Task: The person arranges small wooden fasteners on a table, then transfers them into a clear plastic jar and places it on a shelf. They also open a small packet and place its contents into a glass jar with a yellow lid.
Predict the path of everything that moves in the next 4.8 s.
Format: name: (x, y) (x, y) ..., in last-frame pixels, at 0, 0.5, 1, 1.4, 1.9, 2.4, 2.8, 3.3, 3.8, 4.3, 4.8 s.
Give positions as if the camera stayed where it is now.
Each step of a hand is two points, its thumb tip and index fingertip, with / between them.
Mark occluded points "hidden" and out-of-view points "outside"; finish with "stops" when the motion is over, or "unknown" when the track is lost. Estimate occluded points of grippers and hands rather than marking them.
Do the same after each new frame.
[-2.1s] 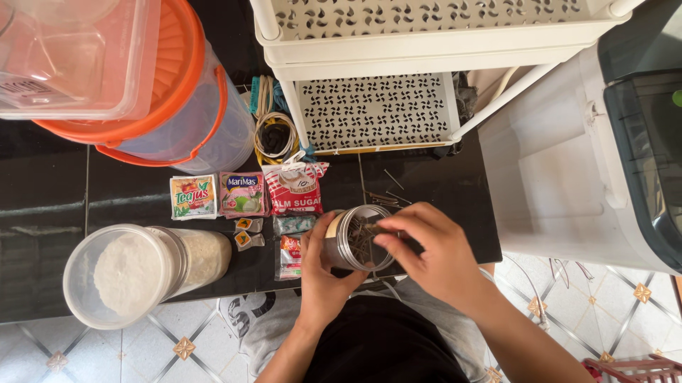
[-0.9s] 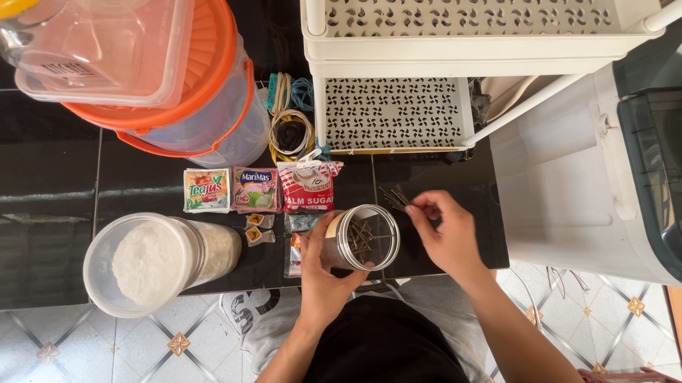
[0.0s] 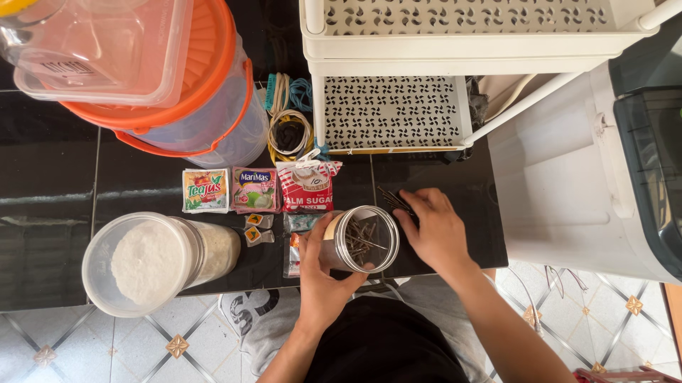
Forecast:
clear plastic jar with Palm Cheese label: (359, 240) (362, 242) (370, 241) (374, 243) (361, 242) (360, 245) (361, 245) (364, 247) (361, 246) (365, 247) (374, 249)
bunch of thin dark nails: (394, 199) (395, 200) (409, 206) (402, 201) (396, 195) (402, 202) (407, 204) (402, 206) (398, 204) (408, 204) (391, 240)
left hand: (371, 268)/(329, 213) (373, 271)/(332, 214) (380, 273)/(343, 216) (383, 273)/(344, 216) (373, 272)/(332, 217) (371, 272)/(329, 218) (372, 274)/(330, 219) (374, 277)/(332, 222) (374, 275)/(331, 221) (376, 275)/(336, 220) (383, 281)/(346, 223)
right hand: (397, 211)/(404, 193) (402, 213)/(407, 209) (423, 228)/(429, 216) (434, 203)/(443, 198) (402, 198)/(410, 183) (414, 208)/(418, 204) (417, 214)/(424, 210) (409, 205)/(414, 190) (403, 209)/(409, 205) (415, 210)/(421, 203) (402, 237)/(407, 225)

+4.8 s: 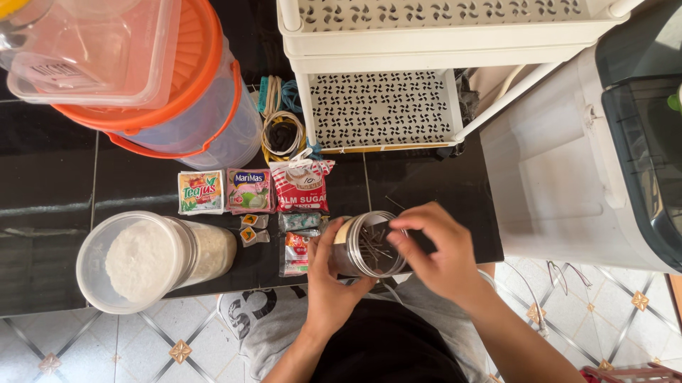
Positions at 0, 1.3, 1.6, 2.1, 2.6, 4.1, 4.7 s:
clear plastic jar with Palm Cheese label: (369, 245) (380, 245) (384, 252) (404, 238) (422, 242) (403, 309) (415, 312)
clear round plastic lid: hidden hidden hidden (341, 237) (352, 244) (371, 298) (377, 295)
bunch of thin dark nails: (384, 234) (381, 247) (391, 252) (409, 243) (415, 241) (412, 326) (418, 329)
left hand: (378, 276)/(340, 219) (392, 282)/(353, 216) (380, 296)/(346, 221) (375, 274)/(335, 215) (366, 285)/(338, 230) (394, 322)/(367, 254) (401, 320)/(383, 256)
right hand: (395, 231)/(399, 219) (405, 287)/(425, 210) (383, 297)/(400, 216) (397, 282)/(419, 211) (405, 277)/(437, 214) (384, 331)/(414, 272) (398, 352)/(440, 283)

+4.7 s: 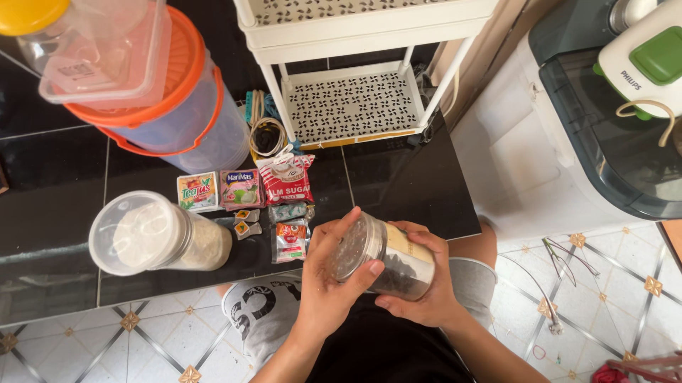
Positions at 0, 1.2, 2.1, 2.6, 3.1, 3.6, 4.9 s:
clear plastic jar with Palm Cheese label: (392, 261) (391, 214) (387, 210) (394, 178) outside outside outside
clear round plastic lid: (356, 248) (353, 181) (355, 171) (384, 125) outside outside hidden
left hand: (379, 267)/(359, 215) (377, 207)/(360, 157) (385, 204)/(370, 147) (420, 180)/(385, 78) outside outside outside
right hand: (382, 303)/(411, 234) (381, 238)/(410, 172) (414, 201)/(386, 179) (394, 202)/(422, 123) (424, 3)/outside outside outside

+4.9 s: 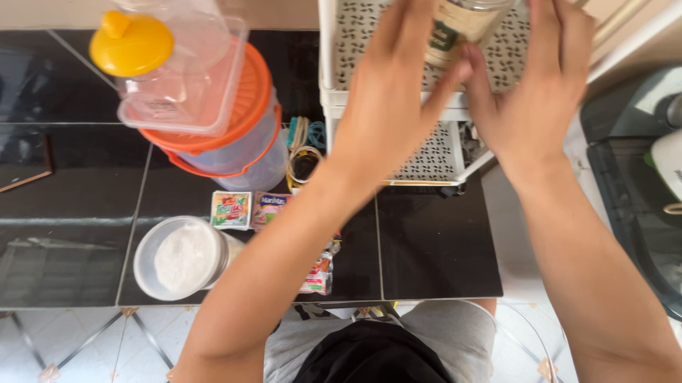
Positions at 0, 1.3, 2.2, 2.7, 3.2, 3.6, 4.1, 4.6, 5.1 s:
clear plastic jar with Palm Cheese label: (460, 27) (465, 43) stops
round plastic tub of white powder: (179, 259) (188, 264) (240, 271) (335, 215) (380, 161) (378, 148) (376, 144) (370, 144) (363, 144)
tall clear jar of beige grains: (229, 253) (232, 268) (341, 231) (407, 209) (452, 152) (440, 141) (417, 143) (414, 142) (412, 145)
left hand: (465, 68)/outside (234, 287)/(118, 279) (273, 303)/(177, 255) (357, 255)/(292, 190) (394, 186)/(364, 148) (385, 167)/(371, 142) (375, 162)/(364, 136) (378, 165)/(370, 132) (374, 186)/(373, 169)
right hand: (483, 65)/(525, 9) (244, 312)/(246, 232) (273, 287)/(283, 224) (379, 242)/(427, 193) (428, 180)/(473, 142) (420, 151)/(466, 113) (408, 143)/(444, 117) (403, 158)/(444, 121) (413, 165)/(452, 134)

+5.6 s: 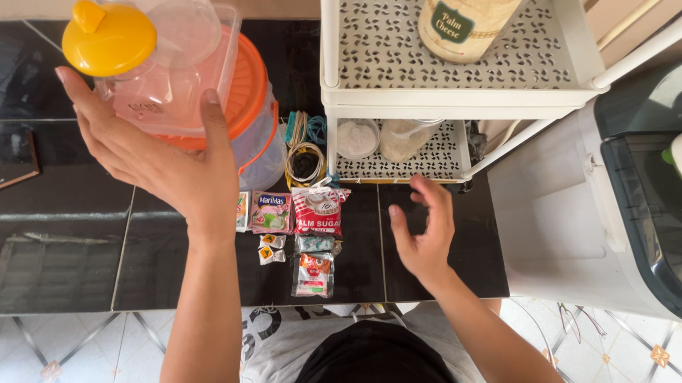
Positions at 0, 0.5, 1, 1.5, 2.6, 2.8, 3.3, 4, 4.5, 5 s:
small glass jar: (139, 87) (325, 232) (401, 267) (401, 264) (405, 268) (410, 264) (412, 269) (411, 271) (410, 269) (409, 263)
yellow lid with knob: (109, 38) (344, 204) (417, 263) (419, 258) (421, 253) (435, 248) (438, 264) (435, 264) (433, 261) (445, 245)
left hand: (215, 119)/(92, 95) (351, 238)/(293, 212) (408, 289)/(390, 241) (407, 285)/(396, 236) (420, 283)/(406, 235) (425, 284)/(407, 239) (421, 292)/(419, 249) (421, 292)/(419, 250) (420, 291)/(419, 249) (423, 288)/(404, 242)
right hand: (395, 206)/(417, 180) (413, 248)/(427, 216) (402, 281)/(424, 242) (408, 278)/(427, 241) (413, 260)/(422, 231) (434, 255)/(428, 229) (444, 277)/(429, 241) (440, 277)/(425, 239) (440, 276)/(425, 238) (460, 264)/(445, 226)

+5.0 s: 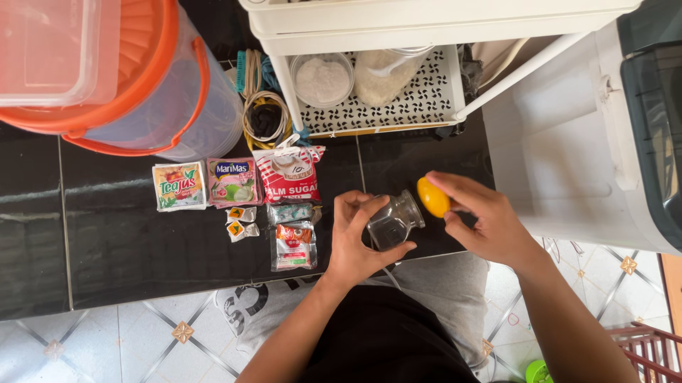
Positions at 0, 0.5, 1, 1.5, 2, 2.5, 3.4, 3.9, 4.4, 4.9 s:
yellow lid with knob: (433, 197) (435, 187) stops
small clear packet with red and white label: (293, 249) (293, 249) (293, 249) (293, 249) (296, 248) (303, 248) (406, 216) (410, 206) (411, 209) (356, 253)
left hand: (411, 246)/(386, 199) (409, 234)/(366, 202) (387, 256)/(350, 234) (273, 255)/(260, 250) (290, 246)/(278, 228) (291, 246)/(286, 230) (339, 247)/(318, 220) (403, 251)/(373, 193) (398, 250)/(370, 195) (355, 264)/(333, 227)
right hand: (449, 217)/(431, 177) (427, 215)/(421, 188) (409, 239)/(419, 222) (322, 253)/(321, 230) (309, 243)/(308, 228) (315, 241)/(318, 239) (440, 228)/(440, 221) (445, 212)/(444, 206) (445, 216)/(443, 211) (391, 256)/(388, 250)

